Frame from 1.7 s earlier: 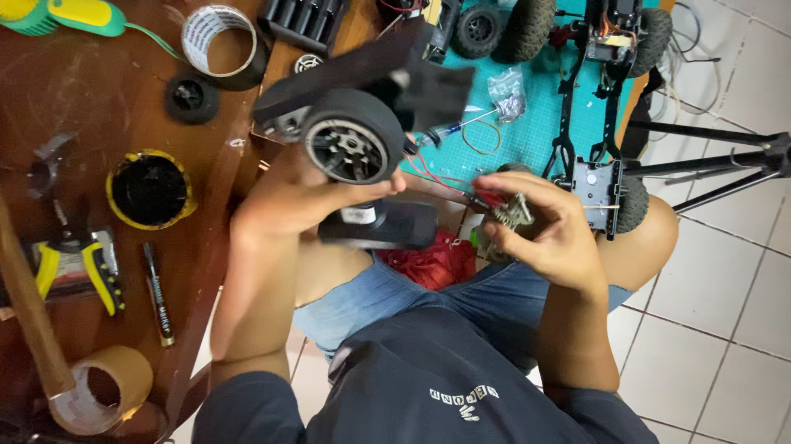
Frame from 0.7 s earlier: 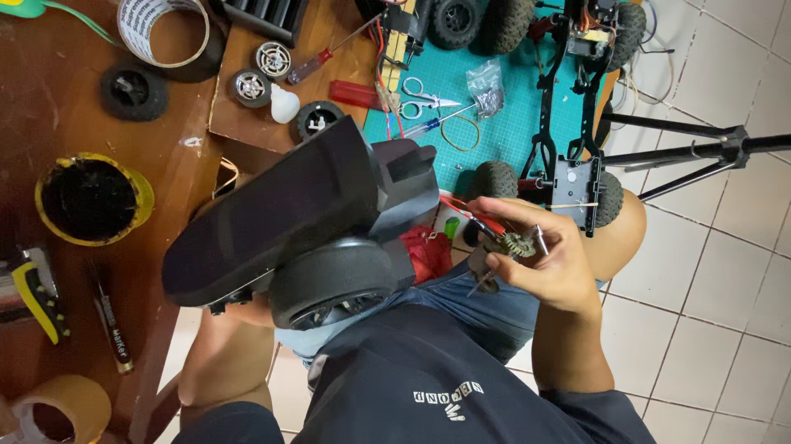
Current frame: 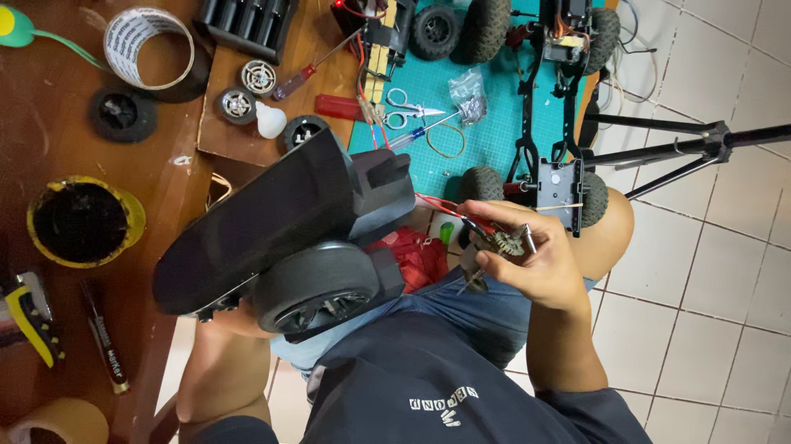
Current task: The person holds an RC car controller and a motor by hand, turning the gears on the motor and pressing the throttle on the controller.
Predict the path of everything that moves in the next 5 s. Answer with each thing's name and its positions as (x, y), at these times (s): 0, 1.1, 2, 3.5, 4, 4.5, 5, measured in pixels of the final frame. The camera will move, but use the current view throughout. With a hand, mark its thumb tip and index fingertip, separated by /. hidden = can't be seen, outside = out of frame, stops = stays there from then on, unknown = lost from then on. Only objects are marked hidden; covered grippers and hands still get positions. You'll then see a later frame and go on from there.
black RC controller: (294, 234) (301, 221) (286, 209) (289, 203) (288, 202) (290, 199) (293, 197)
left hand: (304, 282)/(307, 248) (321, 288)/(322, 243) (332, 269)/(340, 212) (323, 236)/(328, 233) (322, 237)/(327, 234) (325, 232)/(333, 226) (329, 232)/(334, 222)

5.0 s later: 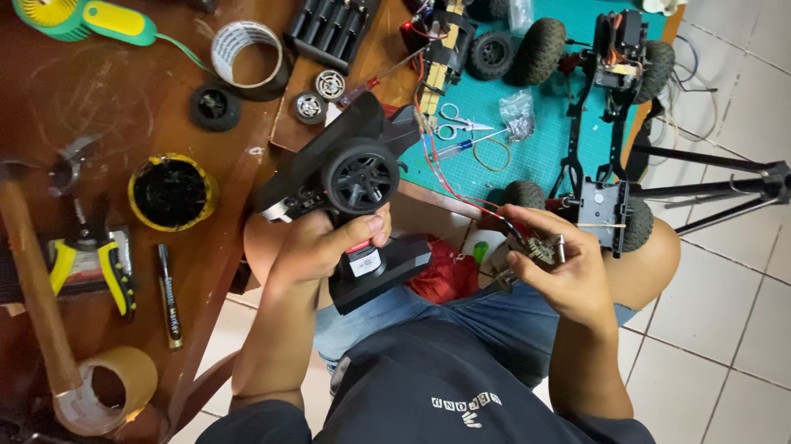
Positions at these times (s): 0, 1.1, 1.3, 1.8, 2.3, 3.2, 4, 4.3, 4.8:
black RC controller: (349, 190) (349, 198) (350, 197) (349, 197) (344, 202) stops
left hand: (376, 222)/(380, 216) (378, 227)/(380, 217) (378, 227)/(381, 216) (377, 229)/(382, 215) (377, 237)/(393, 193) (377, 249)/(390, 198) stops

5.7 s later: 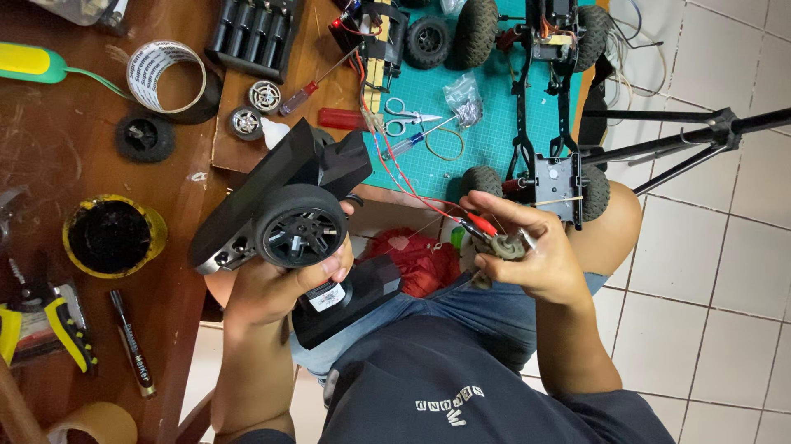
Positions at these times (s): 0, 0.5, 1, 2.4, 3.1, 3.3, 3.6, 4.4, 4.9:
black RC controller: (292, 222) (290, 223) (292, 224) (290, 214) (289, 216) (290, 216) (292, 216) (200, 236) outside
small wired motor with gears: (501, 249) (503, 247) (503, 246) (504, 246) (504, 247) (504, 246) (505, 246) (491, 252) (464, 240)
left hand: (338, 263)/(346, 210) (337, 265)/(345, 210) (338, 265)/(346, 208) (342, 268)/(350, 204) (343, 267)/(348, 223) (347, 266)/(349, 232) (345, 266)/(349, 229) (280, 260)/(278, 209) outside
right hand: (480, 262)/(476, 197) (480, 261)/(475, 201) (481, 260)/(476, 201) (483, 261)/(476, 208) (481, 260)/(476, 210) (482, 260)/(476, 209) (482, 261)/(477, 209) (472, 267)/(462, 215) (448, 257)/(435, 204)

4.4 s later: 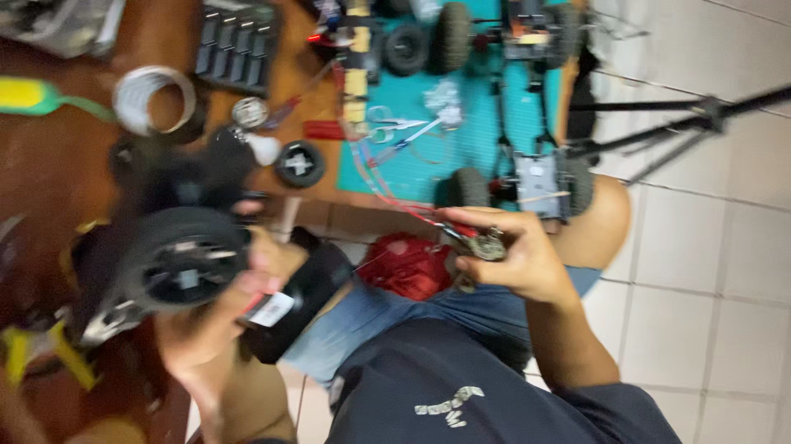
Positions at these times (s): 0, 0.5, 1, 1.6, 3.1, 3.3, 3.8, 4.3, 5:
black RC controller: (185, 247) outside outside outside outside outside outside outside outside
small wired motor with gears: (480, 250) (454, 239) (456, 246) (450, 256) stops
left hand: (263, 266)/(262, 217) outside outside outside outside outside outside outside outside
right hand: (462, 266)/(450, 215) (439, 257)/(423, 205) (439, 263)/(426, 206) (433, 271)/(416, 209) (434, 274)/(413, 211) (434, 274)/(413, 210) (433, 274)/(411, 211) (434, 276)/(416, 201) (436, 281)/(427, 174)

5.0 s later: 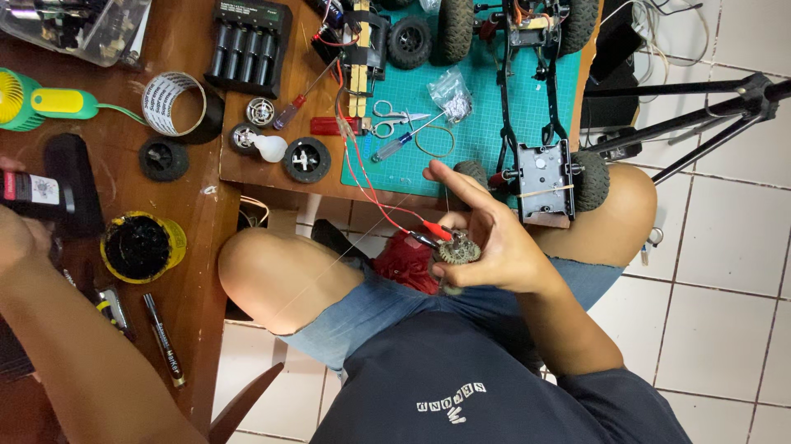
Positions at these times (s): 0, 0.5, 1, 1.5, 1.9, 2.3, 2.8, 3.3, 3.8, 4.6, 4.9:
black RC controller: (35, 187) (35, 190) (43, 189) outside outside outside outside stops
small wired motor with gears: (457, 253) (454, 254) (456, 253) (458, 240) (442, 239) (428, 243) (419, 245) (412, 241) (370, 252) (358, 254) (359, 256)
left hand: outside/(13, 167) outside/(15, 172) outside/(25, 181) outside/(24, 135) (44, 120)/(42, 131) (26, 131)/(32, 136) (63, 253)/(7, 232) (422, 270)/(383, 235) (373, 270)/(349, 239) (360, 270)/(337, 242) (363, 272)/(340, 243)
right hand: (440, 272)/(431, 164) (439, 272)/(430, 169) (438, 271)/(424, 189) (442, 261)/(427, 184) (430, 256)/(415, 179) (414, 260)/(398, 183) (402, 260)/(393, 179) (398, 253)/(403, 182) (419, 237)/(408, 215) (409, 219)/(407, 216) (392, 244)/(388, 233)

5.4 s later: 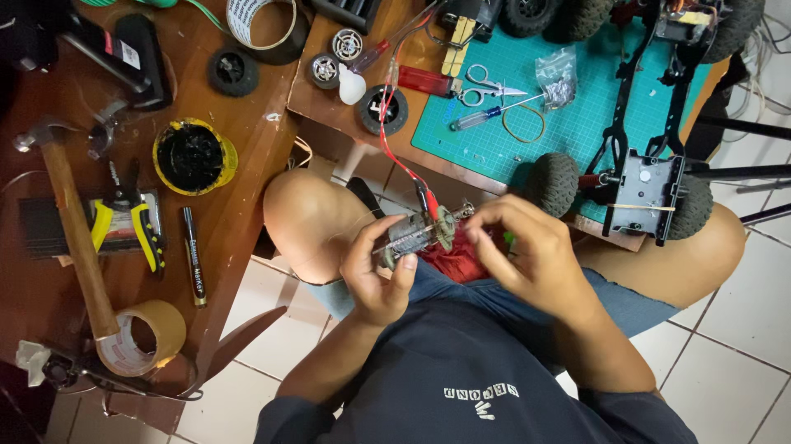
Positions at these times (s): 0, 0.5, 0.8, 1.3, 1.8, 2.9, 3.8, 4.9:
small wired motor with gears: (415, 236) (412, 240) (410, 241) (414, 244) (419, 257) (425, 264) (442, 274) (456, 277)
left hand: (411, 254)/(400, 217) (406, 260)/(399, 223) (404, 259)/(398, 223) (406, 263)/(400, 226) (406, 274)/(410, 238) (405, 279)/(408, 242) (430, 288)/(425, 250) (442, 285)/(435, 248)
right hand: (474, 231)/(476, 223) (497, 196)/(501, 191) (500, 209)/(504, 171) (455, 235)/(453, 228) (461, 227)/(463, 223) (493, 248)/(482, 219) (508, 254)/(511, 247) (519, 267)/(516, 264)

